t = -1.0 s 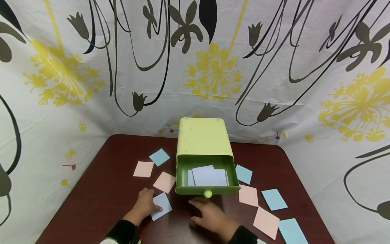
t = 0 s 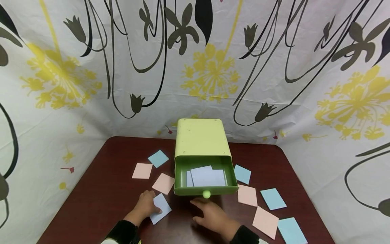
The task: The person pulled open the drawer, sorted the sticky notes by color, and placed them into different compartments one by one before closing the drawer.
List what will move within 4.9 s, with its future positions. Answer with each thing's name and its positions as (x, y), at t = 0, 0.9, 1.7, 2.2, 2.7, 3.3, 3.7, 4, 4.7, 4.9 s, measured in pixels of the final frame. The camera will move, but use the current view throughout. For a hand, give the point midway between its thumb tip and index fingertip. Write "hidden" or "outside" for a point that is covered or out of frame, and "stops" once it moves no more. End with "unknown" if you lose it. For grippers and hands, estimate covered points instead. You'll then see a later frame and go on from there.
lavender sticky note: (160, 209) (150, 192) (172, 162) (198, 167) (212, 172) (214, 173) (215, 173) (215, 172) (216, 175) (212, 174)
left hand: (159, 207) (147, 190) (169, 162) (197, 166) (213, 171) (219, 172) (218, 169) stops
right hand: (193, 211) (203, 209) (219, 206) (230, 207) (238, 207) unknown

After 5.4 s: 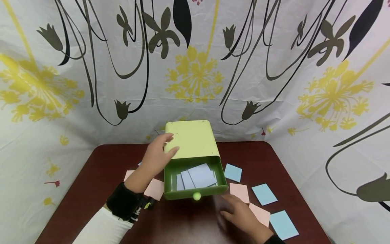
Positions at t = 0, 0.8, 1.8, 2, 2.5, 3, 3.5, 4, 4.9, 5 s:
green upper drawer: (196, 181) (196, 181) (196, 181) (196, 181) (196, 181) (195, 181) (195, 180) (195, 175) (192, 167) (192, 166)
left hand: (178, 142) (163, 126) (166, 122) (168, 122) (171, 122) (171, 123) stops
right hand: (222, 204) (213, 204) (193, 204) (194, 204) (192, 204) (192, 199) (191, 198) (192, 187) (189, 173) (189, 173)

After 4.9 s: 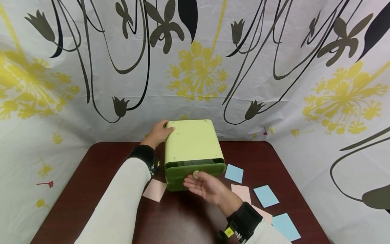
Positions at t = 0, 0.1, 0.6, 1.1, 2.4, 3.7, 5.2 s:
green lower drawer: (185, 181) (185, 181) (185, 181) (185, 181) (193, 176) (193, 179) (195, 188)
right hand: (192, 176) (192, 176) (192, 171) (192, 170) (193, 181) (193, 184) (195, 199)

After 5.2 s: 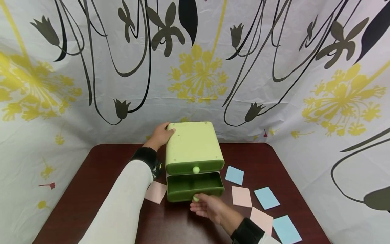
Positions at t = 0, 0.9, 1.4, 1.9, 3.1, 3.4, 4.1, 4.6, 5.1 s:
green lower drawer: (195, 188) (196, 193) (197, 195) stops
right hand: (195, 199) (196, 208) (198, 212) (198, 216) (197, 221) (200, 226) (222, 224) (232, 212) (238, 196)

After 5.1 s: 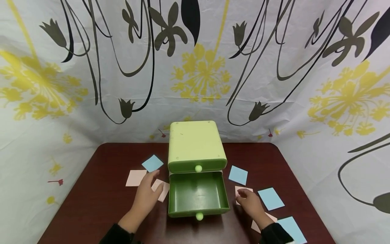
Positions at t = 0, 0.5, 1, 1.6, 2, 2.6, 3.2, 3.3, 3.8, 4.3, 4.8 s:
pink sticky note: (244, 195) (244, 197) (243, 196) (244, 197) (244, 197) (246, 198) (244, 197) (245, 197) (244, 195) (213, 194) (193, 198)
left hand: (162, 178) (182, 192) (201, 208) (206, 215) (204, 216) (203, 216) (202, 215) (202, 215) (198, 217) (195, 219) (194, 221)
right hand: (240, 196) (239, 190) (238, 191) (242, 196) (245, 197) (247, 196) (250, 196) (251, 196) (253, 195) (222, 193) (198, 196)

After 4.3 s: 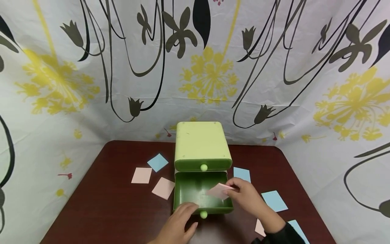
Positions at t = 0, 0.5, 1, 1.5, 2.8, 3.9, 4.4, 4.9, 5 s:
pink sticky note: (219, 192) (200, 195) (195, 198) (196, 198) (199, 199) stops
pink sticky note: (262, 228) (262, 228) (262, 228) (262, 228) (262, 228) (273, 227) (273, 227) (271, 228) (269, 227)
left hand: (200, 216) (200, 217) (198, 218) (198, 218) (212, 215) (229, 216) (230, 216) unknown
right hand: (227, 192) (204, 194) (195, 197) (198, 193) (231, 188) (264, 221) (265, 223) (262, 222) (260, 222)

